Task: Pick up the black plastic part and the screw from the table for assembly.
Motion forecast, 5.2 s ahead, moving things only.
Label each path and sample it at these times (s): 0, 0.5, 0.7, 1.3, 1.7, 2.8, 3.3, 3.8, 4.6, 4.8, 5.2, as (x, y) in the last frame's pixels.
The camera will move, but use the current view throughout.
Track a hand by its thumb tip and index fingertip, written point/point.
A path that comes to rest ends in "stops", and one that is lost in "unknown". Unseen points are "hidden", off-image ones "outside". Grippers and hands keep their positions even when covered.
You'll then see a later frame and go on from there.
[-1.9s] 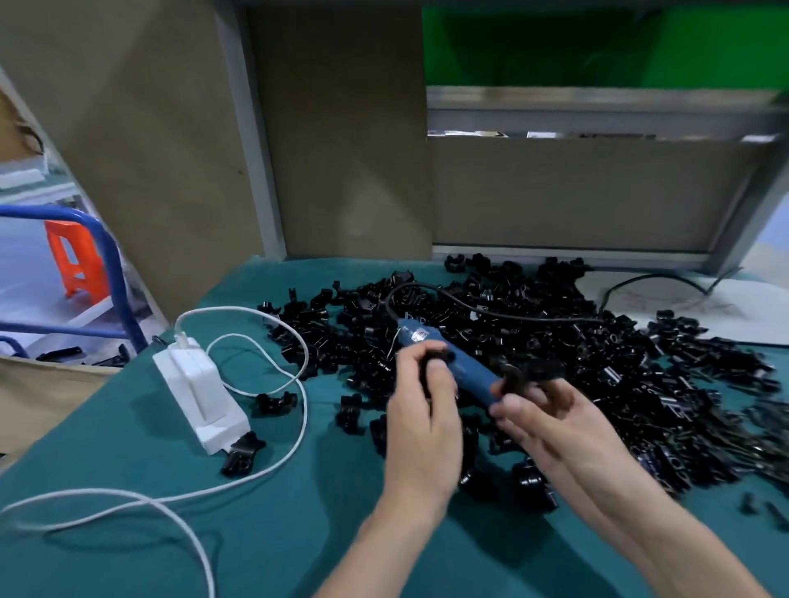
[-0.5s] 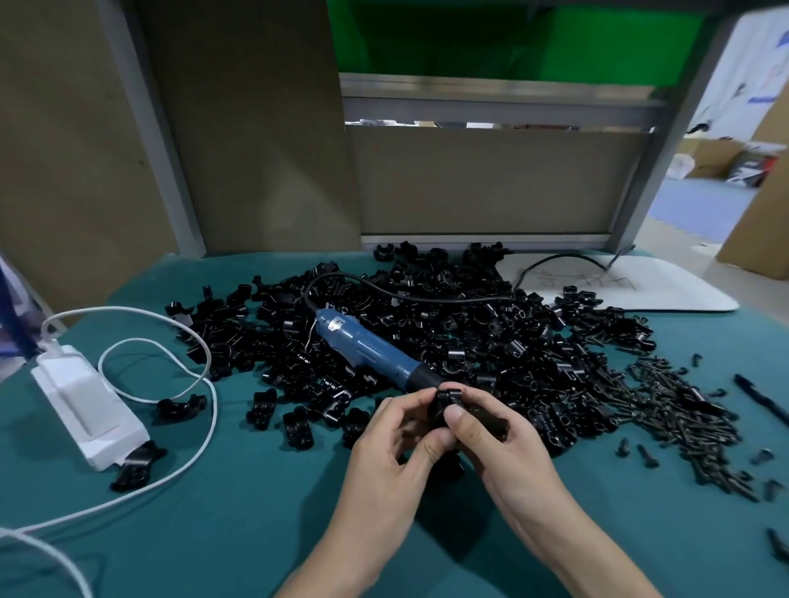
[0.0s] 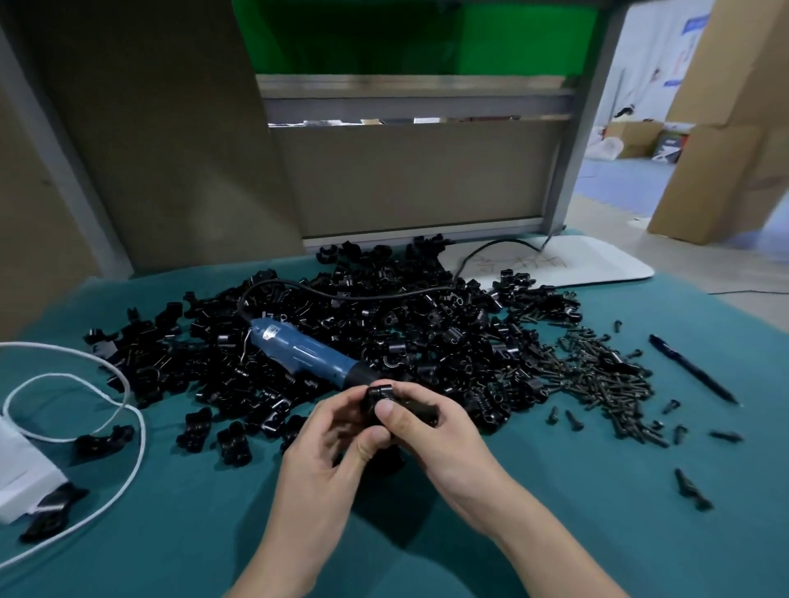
black plastic bracket: (407, 407) (671, 365) (684, 365) (637, 351) (527, 364) (455, 438) stops
left hand: (383, 433)/(374, 391) (534, 377)/(531, 360) (567, 383)/(556, 366) (560, 375)/(566, 365) (449, 500)/(472, 472) (413, 429)/(415, 419) (398, 417)/(405, 448) (412, 422)/(412, 416) (415, 429)/(414, 413) (413, 428)/(419, 431) (405, 424)/(413, 438)
right hand: (376, 402)/(365, 387) (692, 347)/(652, 332) (709, 352)/(666, 324) (652, 344)/(621, 320) (536, 354)/(503, 345) (428, 432)/(417, 410) (430, 441)/(413, 414) (432, 432)/(416, 409) (429, 434)/(417, 408) stops

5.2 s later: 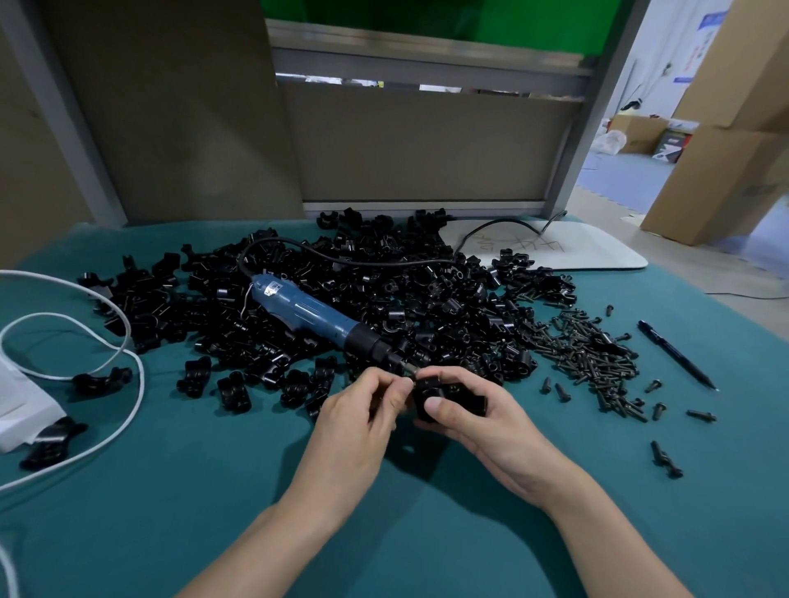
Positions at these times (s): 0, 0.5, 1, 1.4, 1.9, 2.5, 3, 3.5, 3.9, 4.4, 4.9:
black plastic bracket: (449, 399) (449, 398) (449, 398) (448, 399) (447, 400) (447, 399) (456, 395) (681, 383) (705, 391) (689, 385) (555, 382)
left hand: (403, 381)/(409, 395) (406, 382)/(411, 402) (412, 385)/(413, 379) (412, 384)/(410, 380) (402, 378)/(408, 405) (400, 381)/(408, 407) (411, 389)/(411, 375) (580, 373)/(572, 367) (596, 367)/(599, 349) (580, 364)/(597, 343) (523, 390)/(529, 381)
right hand: (424, 396)/(413, 373) (427, 394)/(415, 370) (426, 391)/(415, 371) (428, 395)/(413, 371) (425, 393)/(413, 370) (425, 395)/(413, 371) (436, 386)/(424, 365) (711, 372)/(673, 352) (720, 378)/(701, 362) (711, 373)/(674, 354) (567, 368)/(529, 359)

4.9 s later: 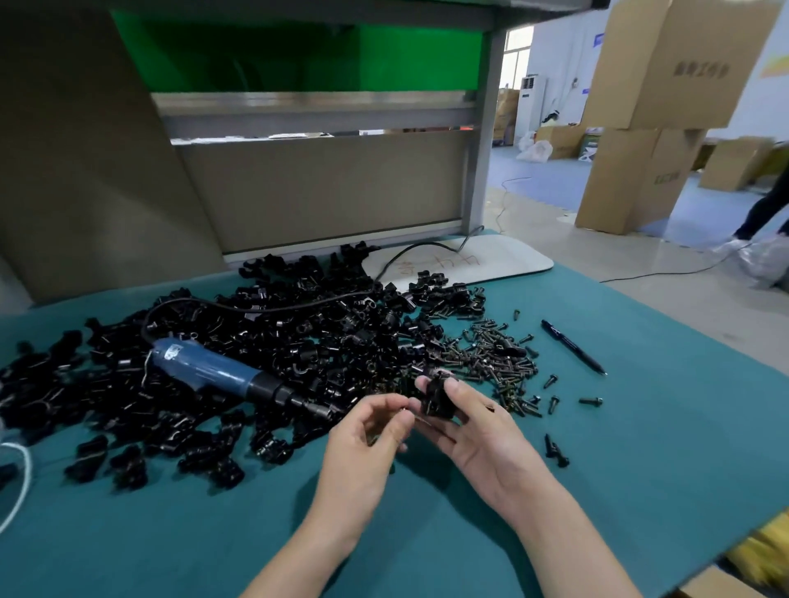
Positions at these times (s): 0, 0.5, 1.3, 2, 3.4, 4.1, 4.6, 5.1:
black plastic bracket: (441, 397) (435, 407) stops
left hand: (409, 411)/(412, 402) (413, 420)/(415, 416) (412, 415)/(408, 414) (417, 416)/(411, 417) (412, 416)/(410, 419) (413, 427)/(413, 423) (409, 426)/(414, 422) (231, 350)/(195, 388)
right hand: (445, 384)/(421, 379) (428, 395)/(413, 384) (425, 395)/(412, 384) (423, 400)/(411, 387) (423, 403)/(412, 387) (423, 404)/(413, 386) (429, 406)/(416, 390) (425, 411)/(417, 392)

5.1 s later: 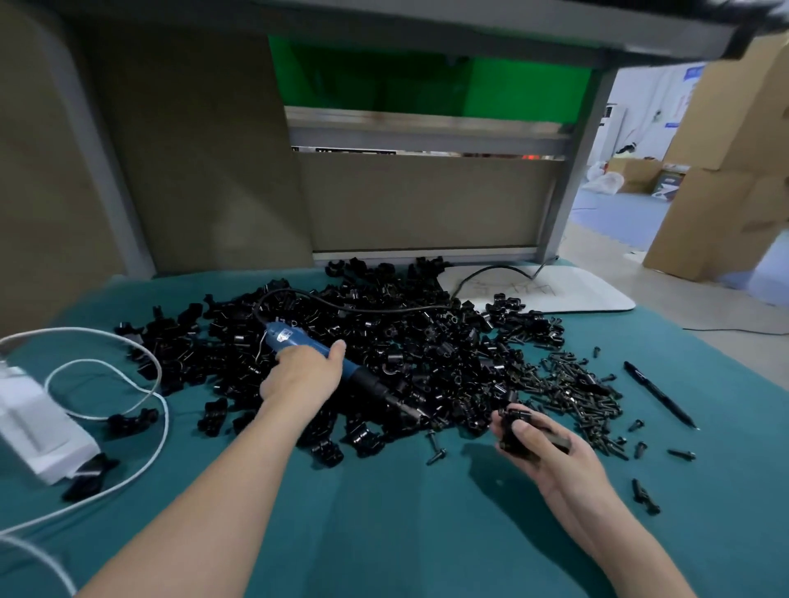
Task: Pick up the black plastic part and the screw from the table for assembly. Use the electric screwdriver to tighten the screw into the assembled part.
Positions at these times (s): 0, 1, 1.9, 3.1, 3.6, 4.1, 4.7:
blue electric screwdriver: (333, 364) (344, 361) stops
black plastic bracket: (525, 434) (472, 394) (474, 396) (478, 396) (485, 396) (474, 407) (470, 410)
left hand: (337, 341)/(298, 370) (357, 337)/(348, 339) (360, 336)/(356, 340) (345, 330)/(347, 339) (333, 328)/(342, 338) (335, 328)/(343, 338) (340, 329)/(344, 338)
right hand: (518, 430)/(505, 410) (467, 386)/(455, 377) (469, 385)/(459, 375) (450, 394)/(450, 366) (465, 393)/(466, 369) (449, 402)/(451, 384) (448, 407)/(448, 386)

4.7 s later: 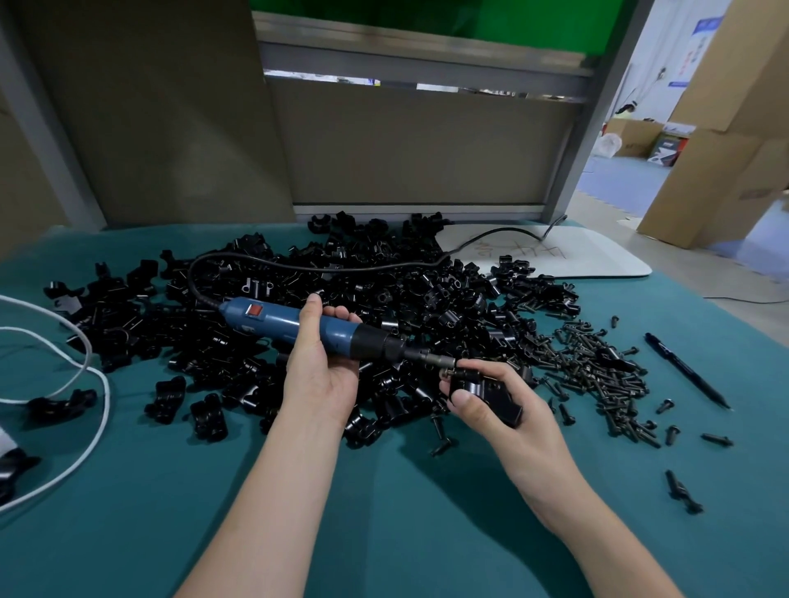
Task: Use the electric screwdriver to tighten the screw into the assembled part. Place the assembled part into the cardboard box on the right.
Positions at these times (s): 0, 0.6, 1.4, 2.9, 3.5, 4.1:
blue electric screwdriver: (328, 333) (328, 333) (332, 335) (310, 326) (297, 337) (297, 337)
black plastic bracket: (486, 396) (492, 393) (493, 390) (517, 384) (538, 396) outside
left hand: (323, 293)/(329, 304) (325, 295)/(327, 305) (329, 297)/(331, 308) (309, 303)/(299, 301) (475, 364)/(473, 333) outside
right hand: (459, 392)/(457, 365) (464, 392)/(461, 365) (470, 384)/(467, 353) (515, 364)/(502, 350) (555, 360)/(517, 379) outside

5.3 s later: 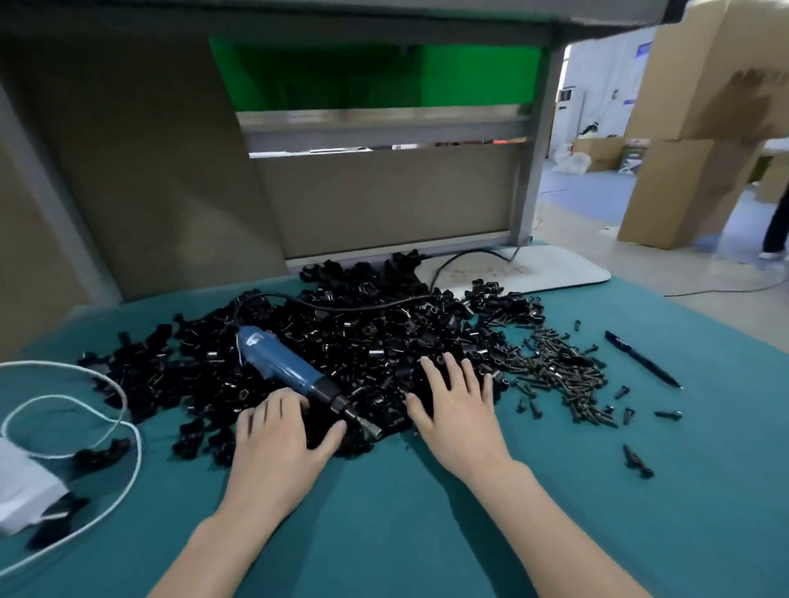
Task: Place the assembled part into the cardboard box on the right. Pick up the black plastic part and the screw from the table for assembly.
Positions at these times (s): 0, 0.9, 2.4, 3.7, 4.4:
black plastic bracket: hidden hidden hidden (409, 341) (404, 406)
left hand: (340, 419)/(306, 402) (275, 381)/(286, 420) (252, 370)/(268, 396) (233, 364)/(261, 384) (369, 414)/(374, 391)
right hand: (411, 391)/(427, 353) (427, 379)/(420, 373) (315, 309)/(334, 305) (413, 342)/(400, 330) (395, 396)/(391, 378)

